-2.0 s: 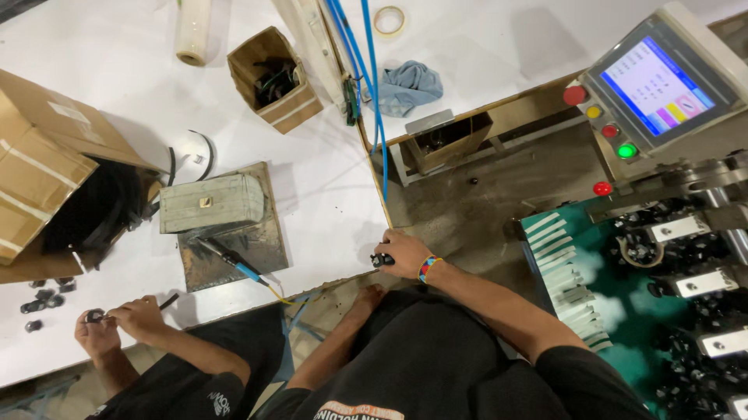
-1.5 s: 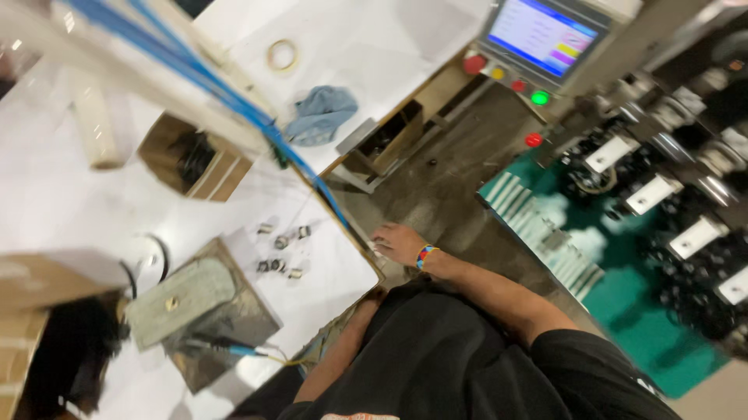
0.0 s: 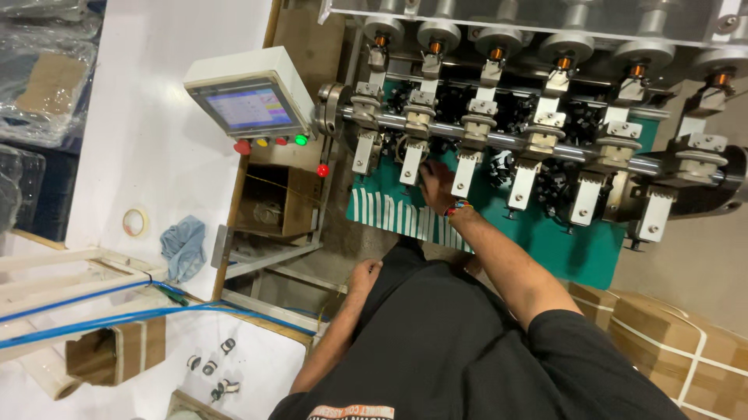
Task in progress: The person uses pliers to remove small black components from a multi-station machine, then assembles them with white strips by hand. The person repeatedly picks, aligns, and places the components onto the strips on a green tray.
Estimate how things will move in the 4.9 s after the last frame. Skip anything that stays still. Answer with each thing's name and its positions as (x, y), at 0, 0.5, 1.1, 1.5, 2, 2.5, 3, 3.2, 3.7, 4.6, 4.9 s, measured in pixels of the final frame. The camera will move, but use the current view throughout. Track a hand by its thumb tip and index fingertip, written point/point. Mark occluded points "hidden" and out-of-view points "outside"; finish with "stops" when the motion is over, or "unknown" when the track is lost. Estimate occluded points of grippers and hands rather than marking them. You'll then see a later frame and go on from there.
thin roll of white tape: (406, 152) (441, 205) (484, 269) (512, 291) (513, 281) (496, 280) (502, 294) (506, 282) (497, 287) (486, 284) (490, 285)
white tape strip: hidden hidden (477, 257) (519, 268) (519, 258) (518, 251) stops
white tape strip: hidden hidden hidden hidden hidden hidden (503, 274) (511, 262) (511, 248) stops
white tape strip: hidden hidden hidden hidden hidden hidden hidden hidden (494, 273) (504, 246) (504, 246)
left hand: (386, 254)/(383, 255) (392, 183)/(381, 182) (494, 261)/(485, 251) (543, 249)/(539, 244) (540, 240)/(540, 231) (532, 249)/(536, 217) (515, 263)/(514, 252) (527, 236)/(531, 232) (508, 282)/(503, 260) (499, 284)/(498, 263) (516, 235)/(511, 233)
right hand: (417, 181)/(417, 162) (409, 170)/(414, 157) (487, 271)/(488, 271) (530, 281)/(512, 289) (527, 263)/(512, 272) (498, 270)/(497, 280) (509, 281)/(499, 286) (521, 268)/(504, 278) (497, 276)/(498, 270) (484, 272)/(486, 272) (501, 272)/(486, 279)

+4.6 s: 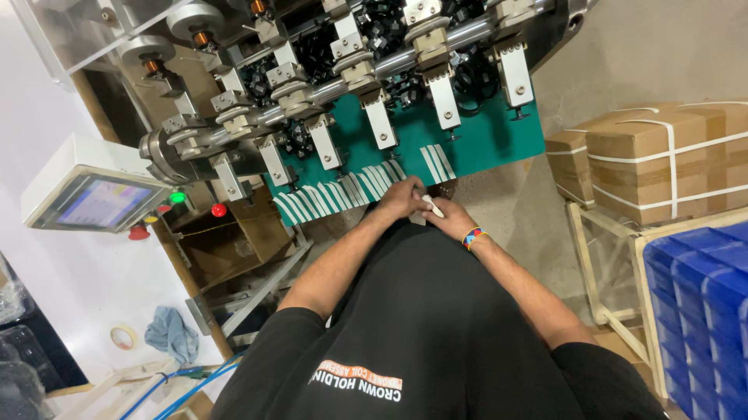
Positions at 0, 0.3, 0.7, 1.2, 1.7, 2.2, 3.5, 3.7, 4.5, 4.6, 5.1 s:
thin roll of white tape: (434, 209) (439, 207) (431, 198) (432, 208) (427, 202) (430, 206) (479, 197) (486, 210) (493, 226) stops
white tape strip: (425, 198) (429, 187) (421, 165) stops
white tape strip: hidden hidden hidden (421, 191) (413, 167) stops
white tape strip: hidden hidden hidden hidden hidden (417, 193) (408, 170) stops
left hand: (436, 208)/(426, 188) (425, 154)/(418, 156) (422, 160)/(407, 137) (416, 167)/(412, 172) (408, 173)/(397, 153) (415, 180)/(407, 175) (331, 165)/(292, 149) (301, 132)/(255, 115) (333, 103)/(292, 74) (302, 98)/(270, 71) (270, 76)/(231, 61)
right hand: (414, 207)/(420, 203) (431, 196)/(424, 209) (419, 186)/(419, 202) (423, 199)/(416, 212) (413, 192)/(417, 211) (417, 204)/(417, 216) (456, 207)/(463, 211) (457, 215)/(467, 217) (463, 225)/(472, 225) stops

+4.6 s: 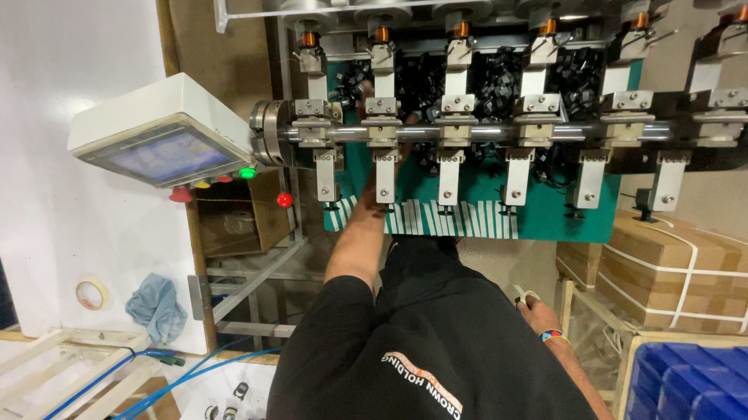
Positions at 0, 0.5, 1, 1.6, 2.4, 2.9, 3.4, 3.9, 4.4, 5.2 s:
thin roll of white tape: (527, 300) (526, 297) (528, 295) (533, 292) (369, 148) stops
left hand: (419, 122)/(401, 85) (400, 90)/(373, 62) (438, 117)/(428, 95) (485, 179)/(470, 129) (393, 283)/(386, 279) (419, 300)/(411, 286) (418, 271)/(415, 254) (390, 255)/(390, 245) (371, 244)/(372, 236) (385, 239)/(385, 232)
right hand: (515, 296)/(519, 298) (511, 292)/(515, 294) (513, 289)/(517, 291) (525, 293)/(526, 291) (414, 229)/(404, 208) (542, 312)/(541, 298) (521, 297)/(518, 277) (493, 273)/(496, 254) (491, 252)/(490, 240) (500, 254)/(502, 237)

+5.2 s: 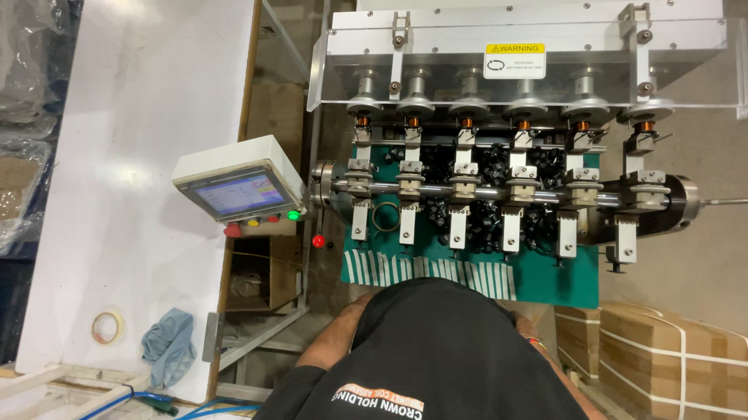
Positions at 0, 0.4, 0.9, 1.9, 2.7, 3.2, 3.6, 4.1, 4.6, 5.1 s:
left hand: (398, 291)/(397, 288) (416, 295)/(413, 292) (426, 307)/(421, 304) stops
right hand: (500, 315)/(502, 301) (511, 312)/(510, 301) stops

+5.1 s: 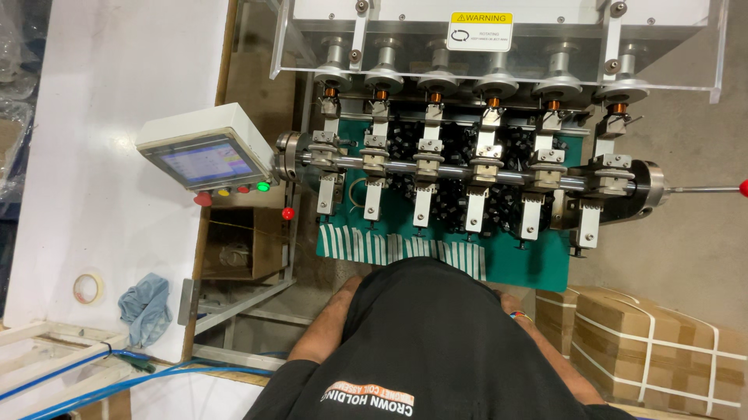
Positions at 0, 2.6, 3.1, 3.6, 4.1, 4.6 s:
long lever with red knob: (744, 188) (724, 185) hidden hidden hidden (744, 191)
left hand: (390, 280)/(389, 279) (290, 172)/(303, 179) (292, 173)/(304, 187) (293, 177)/(307, 190) (254, 178)/(289, 183) (263, 198)/(302, 195)
right hand: (480, 293)/(480, 281) (706, 137)/(706, 144) unknown

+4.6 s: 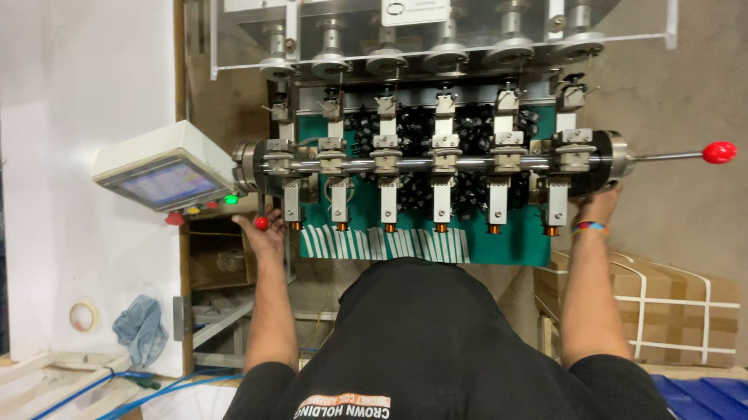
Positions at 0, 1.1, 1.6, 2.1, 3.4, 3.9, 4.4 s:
black-handled scissors: hidden hidden (402, 244) (387, 247) stops
left hand: (231, 210)/(273, 201) (364, 286)/(357, 275) (340, 298)/(346, 279) (334, 294)/(342, 271) (329, 286)/(338, 269) (329, 282)/(341, 268) (332, 280)/(344, 268)
right hand: (606, 172)/(606, 165) (478, 220)/(487, 209) (401, 254)/(410, 243) (385, 257)/(391, 242) (378, 259)/(383, 245) stops

